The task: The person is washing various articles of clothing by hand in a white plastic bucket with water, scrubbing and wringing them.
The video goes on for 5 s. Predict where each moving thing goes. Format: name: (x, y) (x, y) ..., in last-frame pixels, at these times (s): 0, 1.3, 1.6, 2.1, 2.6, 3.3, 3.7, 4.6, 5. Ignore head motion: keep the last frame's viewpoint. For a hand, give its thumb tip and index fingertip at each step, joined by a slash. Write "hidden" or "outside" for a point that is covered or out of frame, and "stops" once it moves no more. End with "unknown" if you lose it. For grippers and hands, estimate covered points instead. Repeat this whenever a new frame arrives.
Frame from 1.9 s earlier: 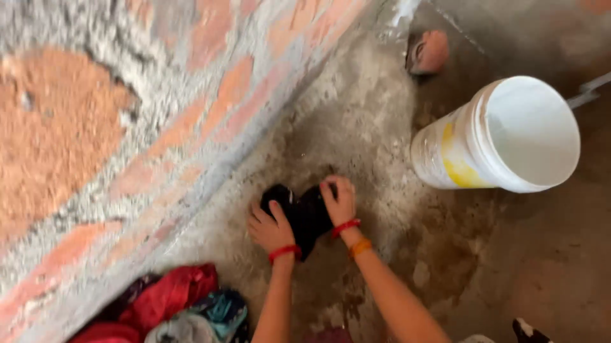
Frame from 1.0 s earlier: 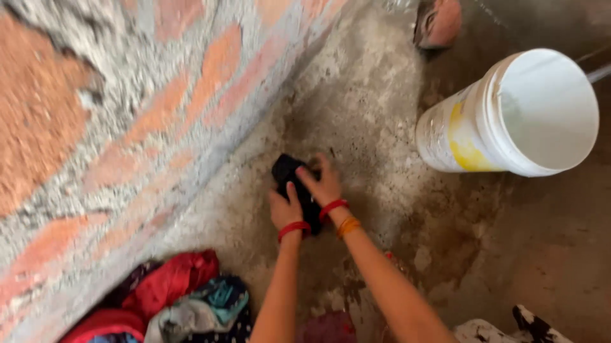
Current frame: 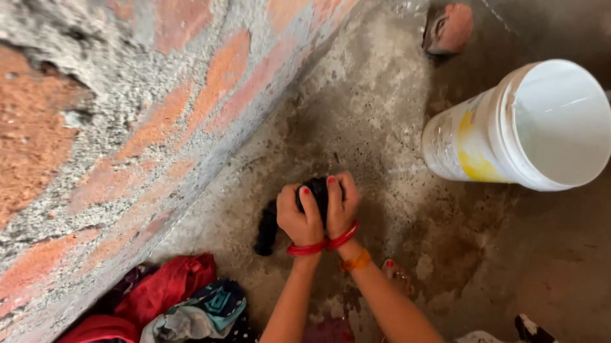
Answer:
black garment with colorful print: (304, 202) (309, 194) (306, 198) (320, 219) (306, 183) (310, 225) (309, 214) (312, 213) (303, 195)
left hand: (299, 185)/(297, 187) (290, 189)/(277, 188) (316, 195)/(313, 206) (303, 187)/(293, 191) (295, 184)/(288, 185) (304, 190)/(299, 195) (299, 180)/(299, 185) (302, 184)/(303, 193) (302, 188)/(295, 191)
right hand: (324, 179)/(322, 185) (304, 169)/(311, 160) (330, 191)/(331, 198) (316, 181)/(323, 179) (329, 176)/(337, 182) (312, 193)/(317, 189) (321, 176)/(323, 175) (318, 172)/(325, 184) (328, 186)/(333, 189)

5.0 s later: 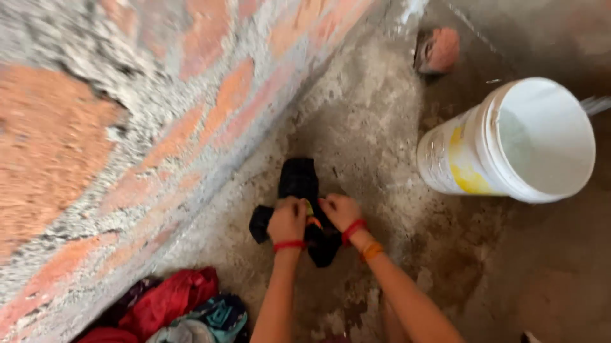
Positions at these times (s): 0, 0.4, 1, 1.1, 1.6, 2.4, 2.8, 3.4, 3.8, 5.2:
black garment with colorful print: (301, 210) (305, 211) (313, 217) (314, 223) (305, 201) (309, 222) (307, 232) (305, 205) (309, 185) hidden
left hand: (300, 203)/(292, 206) (306, 175)/(302, 178) (293, 198)/(281, 201) (300, 192)/(293, 198) (307, 201)/(294, 203) (304, 210)/(294, 212) (305, 214)/(284, 213) (291, 204)/(261, 194) (306, 191)/(299, 177) (427, 80)/(422, 57)
right hand: (325, 200)/(330, 204) (314, 174)/(314, 175) (322, 184)/(327, 186) (316, 183)/(319, 188) (314, 189)/(323, 186) (316, 201)/(320, 199) (317, 212)/(317, 202) (319, 195)/(329, 180) (315, 196)/(315, 178) unknown

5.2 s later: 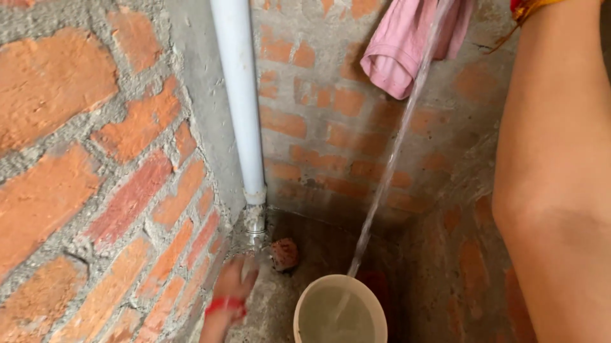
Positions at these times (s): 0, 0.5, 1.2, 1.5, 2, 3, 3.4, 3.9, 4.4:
white plastic bucket: (340, 314) (340, 314) (340, 314) (330, 271) (323, 288) outside outside outside outside
left hand: (256, 270)/(250, 256) (341, 84)/(337, 77) (235, 314)/(229, 308) outside outside outside outside outside outside

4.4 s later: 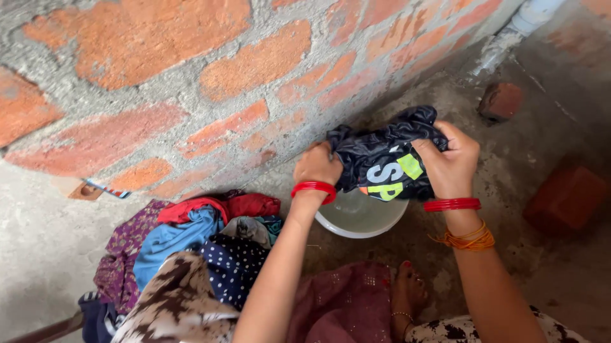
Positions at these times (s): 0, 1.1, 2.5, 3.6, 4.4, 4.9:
black garment with colorful print: (384, 160) (395, 173) (346, 182) (361, 168) (346, 190) (359, 161)
left hand: (334, 155)/(331, 146) (368, 133)/(362, 110) (330, 137)/(342, 127) (348, 111)/(353, 112) (349, 214)/(351, 198) (337, 158)/(341, 148)
right hand: (416, 137)/(418, 127) (428, 112)/(432, 129) (315, 326)/(305, 321) (392, 172)/(396, 146) (362, 202)/(362, 199) (385, 148)/(390, 141)

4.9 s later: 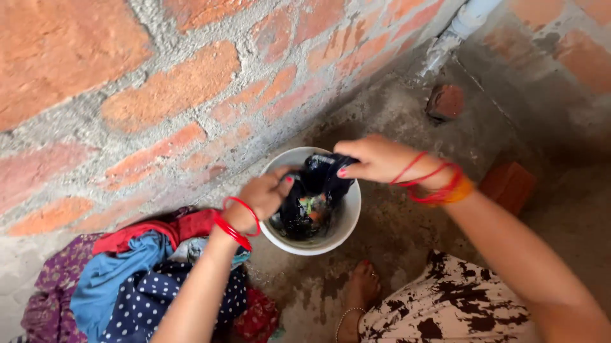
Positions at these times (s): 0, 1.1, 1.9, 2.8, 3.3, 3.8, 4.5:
black garment with colorful print: (311, 195) (302, 191) (277, 202) (280, 201) (266, 202) (275, 196) (283, 200)
left hand: (291, 184)/(297, 171) (266, 198)/(266, 183) (229, 197)/(220, 187) (267, 202)/(262, 187) (219, 184)/(213, 175) (225, 139)/(208, 144) (273, 198)/(265, 185)
right hand: (341, 176)/(346, 167) (320, 158)/(320, 151) (282, 160)/(284, 152) (282, 186)/(270, 181) (291, 163)/(285, 156) (281, 146)/(276, 140) (280, 181)/(277, 176)

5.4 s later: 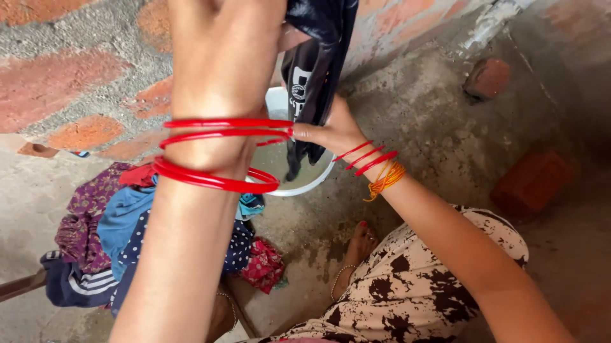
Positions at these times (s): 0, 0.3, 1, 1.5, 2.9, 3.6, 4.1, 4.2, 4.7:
black garment with colorful print: (315, 71) (251, 86) (278, 138) (264, 124) (235, 99) (235, 125) (238, 109) (239, 107) (247, 115)
left hand: outside (173, 52)/(175, 45) (224, 119)/(298, 103) (245, 98)/(262, 101) (230, 84)/(256, 74) (226, 98)/(242, 104) (239, 93)/(246, 91) (241, 93)/(249, 90) (230, 91)/(241, 95)
right hand: (290, 127)/(297, 82) (316, 119)/(312, 86) (293, 168)/(269, 165) (302, 139)/(287, 140) (294, 150)/(293, 143) (288, 126)/(261, 107) (288, 121)/(281, 77) (291, 123)/(280, 84) (287, 154)/(276, 96)

